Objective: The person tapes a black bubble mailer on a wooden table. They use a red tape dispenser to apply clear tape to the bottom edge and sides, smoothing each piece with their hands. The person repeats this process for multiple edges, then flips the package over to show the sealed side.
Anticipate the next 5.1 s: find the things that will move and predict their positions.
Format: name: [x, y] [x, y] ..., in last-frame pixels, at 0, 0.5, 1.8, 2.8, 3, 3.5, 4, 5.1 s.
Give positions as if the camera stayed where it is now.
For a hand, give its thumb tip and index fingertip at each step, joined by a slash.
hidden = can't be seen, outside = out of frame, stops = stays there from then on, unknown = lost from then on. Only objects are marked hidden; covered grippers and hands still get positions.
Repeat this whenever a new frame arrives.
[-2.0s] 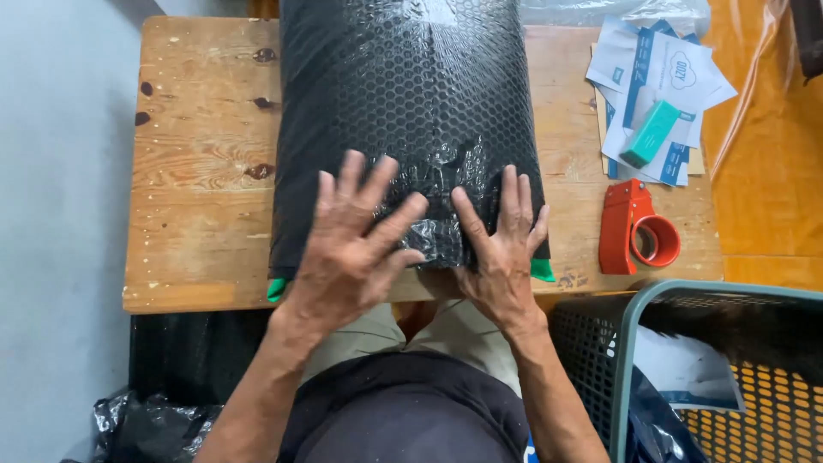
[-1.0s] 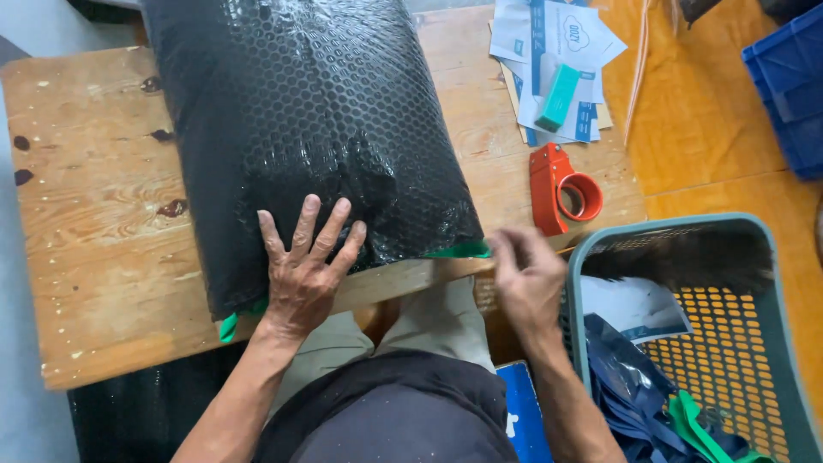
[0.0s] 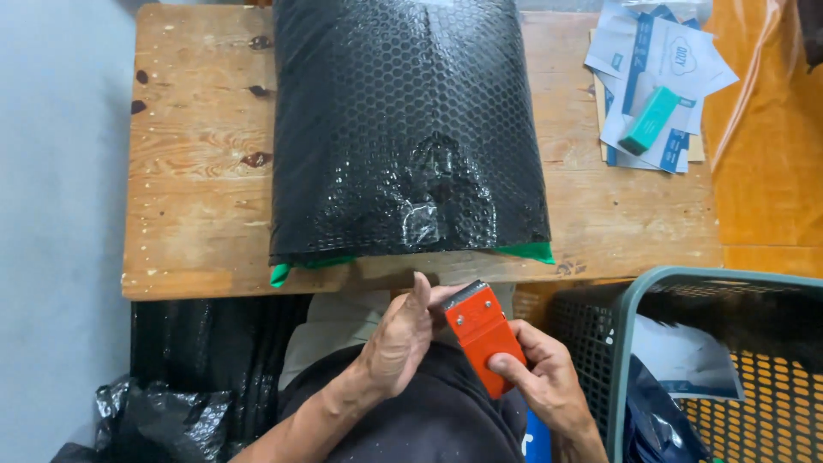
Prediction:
red tape dispenser: [486, 337] [449, 344] [445, 369] [437, 350] [437, 348] [440, 357] [442, 334] [634, 216]
strip of clear tape: hidden hidden [386, 314] [398, 322] [396, 314] [392, 320] hidden [595, 352]
left hand: [420, 277]/[481, 288] [428, 288]/[447, 298] [344, 259]/[362, 262] [392, 324]/[400, 309] [372, 307]/[386, 297] [356, 294]/[373, 289] [463, 403]/[489, 382] [557, 359]/[577, 353]
right hand: [492, 356]/[487, 342] [458, 364]/[454, 347] [440, 409]/[447, 368] [431, 387]/[447, 343] [429, 384]/[447, 340] [447, 382]/[443, 342] [452, 364]/[471, 369] [598, 231]/[649, 235]

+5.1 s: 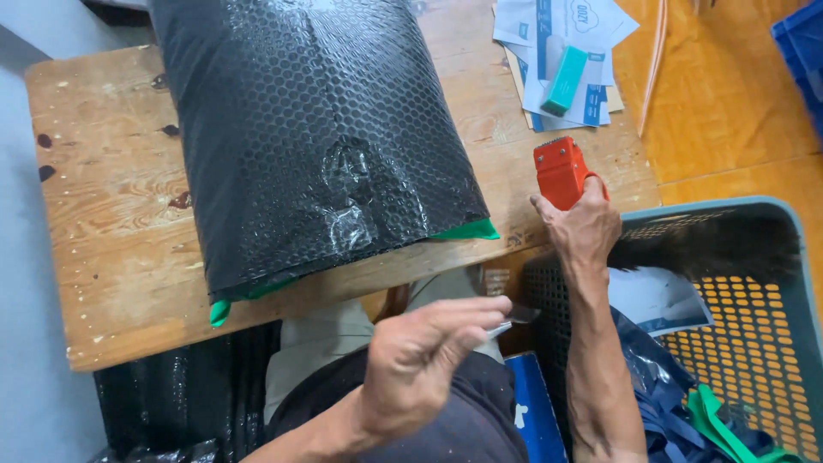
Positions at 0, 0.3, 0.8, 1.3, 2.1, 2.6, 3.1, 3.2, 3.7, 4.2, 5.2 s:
strip of clear tape: [512, 318] [426, 304] [404, 295] [421, 312] [386, 320] [416, 333] [395, 325] [392, 327] [377, 350] [485, 367] [420, 358]
left hand: [478, 332]/[498, 322] [391, 284]/[419, 276] [364, 282]/[390, 275] [407, 385]/[418, 361] [350, 337]/[363, 310] [462, 455]/[451, 400] [300, 333]/[356, 314] [297, 326]/[343, 305] [300, 326]/[328, 301] [285, 375]/[262, 307] [362, 331]/[344, 320]
right hand: [534, 196]/[581, 189] [517, 185]/[562, 176] [430, 284]/[438, 245] [414, 290]/[419, 277] [436, 309]/[419, 325] [439, 295]/[401, 333] [447, 324]/[416, 298] [431, 326]/[425, 315] [421, 362]/[420, 353] [507, 358]/[503, 350] [487, 373]/[472, 358]

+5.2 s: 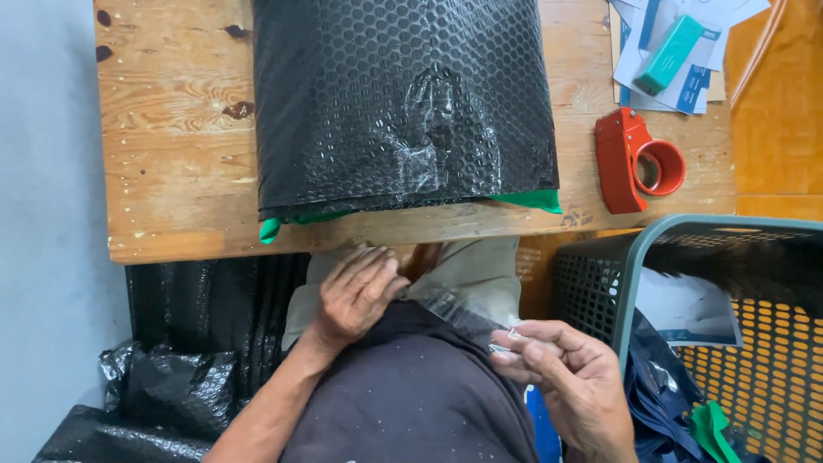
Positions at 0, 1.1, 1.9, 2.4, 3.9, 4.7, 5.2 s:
strip of clear tape: [463, 319] [452, 319] [401, 312] [415, 302] hidden [428, 305] [423, 289]
left hand: [407, 280]/[396, 265] [426, 300]/[446, 281] [412, 298]/[419, 298] [426, 297]/[433, 296] [456, 339]/[437, 287] [417, 266]/[409, 238] [409, 258]/[403, 239]
right hand: [530, 347]/[514, 329] [513, 341]/[466, 317] [512, 321]/[492, 298] [448, 298]/[438, 290] [530, 239]/[519, 237] [466, 342]/[445, 282] [436, 311]/[434, 300]

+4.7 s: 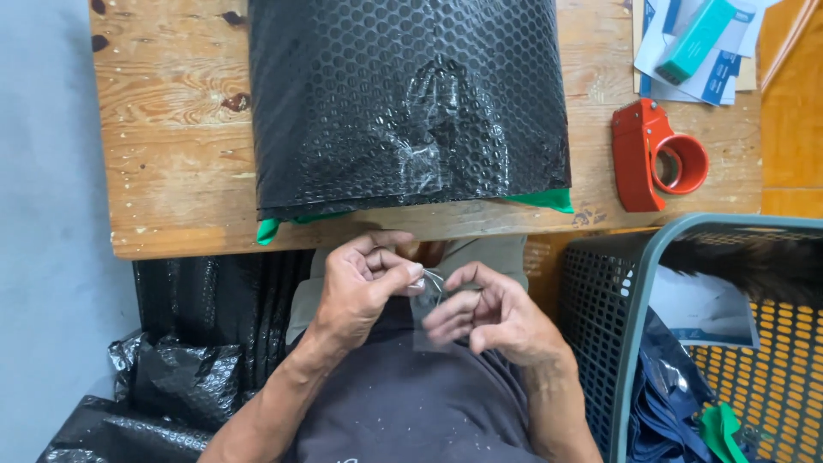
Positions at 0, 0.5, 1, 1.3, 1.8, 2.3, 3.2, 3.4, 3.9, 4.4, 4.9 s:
black bubble mailer: [409, 103] [409, 103] [409, 103] [409, 103] [412, 92] [421, 83] [416, 82] [414, 84] [416, 86] [416, 78] [416, 86]
strip of clear tape: [430, 309] [426, 290] [468, 316] [468, 296] [448, 274] [431, 232] [422, 214] [435, 217] [443, 258] [440, 259] [444, 252]
left hand: [419, 268]/[411, 238] [412, 259]/[406, 238] [372, 227]/[368, 215] [381, 203]/[367, 201] [354, 203]/[376, 182] [386, 198]/[385, 187] [407, 203]/[401, 196] [401, 216]/[398, 196] [413, 213]/[425, 199] [475, 177]/[506, 130] [457, 185]/[481, 145]
right hand: [468, 350]/[448, 285] [439, 313]/[438, 300] [466, 297]/[461, 282] [458, 283]/[459, 258] [436, 257]/[439, 227] [425, 224]/[426, 198] [433, 215]/[430, 210] [437, 231]/[434, 227] [449, 274]/[447, 261] [451, 278]/[463, 267] [449, 277]/[445, 272]

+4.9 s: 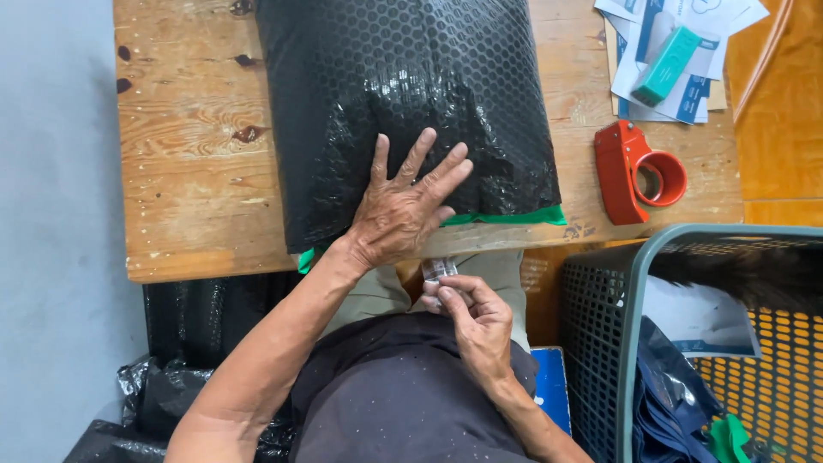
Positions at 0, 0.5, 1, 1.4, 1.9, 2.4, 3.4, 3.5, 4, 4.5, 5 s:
black bubble mailer: [408, 116] [403, 118] [400, 119] [395, 114] [385, 108] [374, 101] [389, 90] [386, 89] [393, 91] stops
strip of clear tape: [438, 266] [435, 265] [432, 264] [430, 252] [413, 225] [402, 199] [426, 182] [428, 182] [420, 189] [425, 184] [425, 184]
left hand: [449, 203]/[468, 166] [452, 201]/[448, 188] [436, 203]/[442, 196] [430, 203]/[432, 200] [428, 209]/[426, 209] [389, 224]/[395, 207] [415, 192]/[416, 157] [414, 190]/[414, 155] [396, 170]/[413, 159] [406, 173]/[413, 159] [420, 200]/[415, 158]
right hand: [444, 290]/[440, 286] [433, 291]/[431, 279] [438, 285]/[428, 278] [443, 271]/[432, 265] [430, 217]/[423, 217] [413, 175]/[414, 161] [427, 159]/[464, 100] [443, 150]/[465, 97] [413, 180]/[462, 102] [428, 232]/[456, 111] [448, 171]/[457, 117]

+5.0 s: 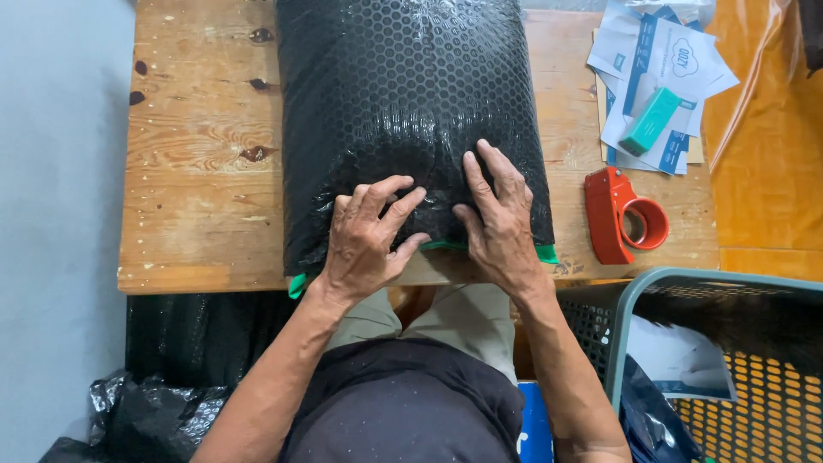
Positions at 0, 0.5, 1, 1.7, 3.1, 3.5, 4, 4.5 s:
black bubble mailer: [410, 129] [410, 131] [413, 117] [409, 110] [408, 120] [407, 119] [406, 111] [389, 105]
left hand: [425, 230]/[424, 191] [426, 245]/[419, 192] [419, 247]/[423, 193] [419, 240]/[420, 188] [415, 186]/[401, 185] [416, 195]/[402, 179] [380, 240]/[319, 163] [326, 223]/[289, 149]
right hand: [452, 204]/[465, 157] [440, 285]/[456, 257] [469, 223]/[436, 218] [479, 223]/[417, 226] [436, 250]/[477, 166] [426, 260]/[471, 167] [430, 227]/[426, 220] [401, 209]/[390, 199]

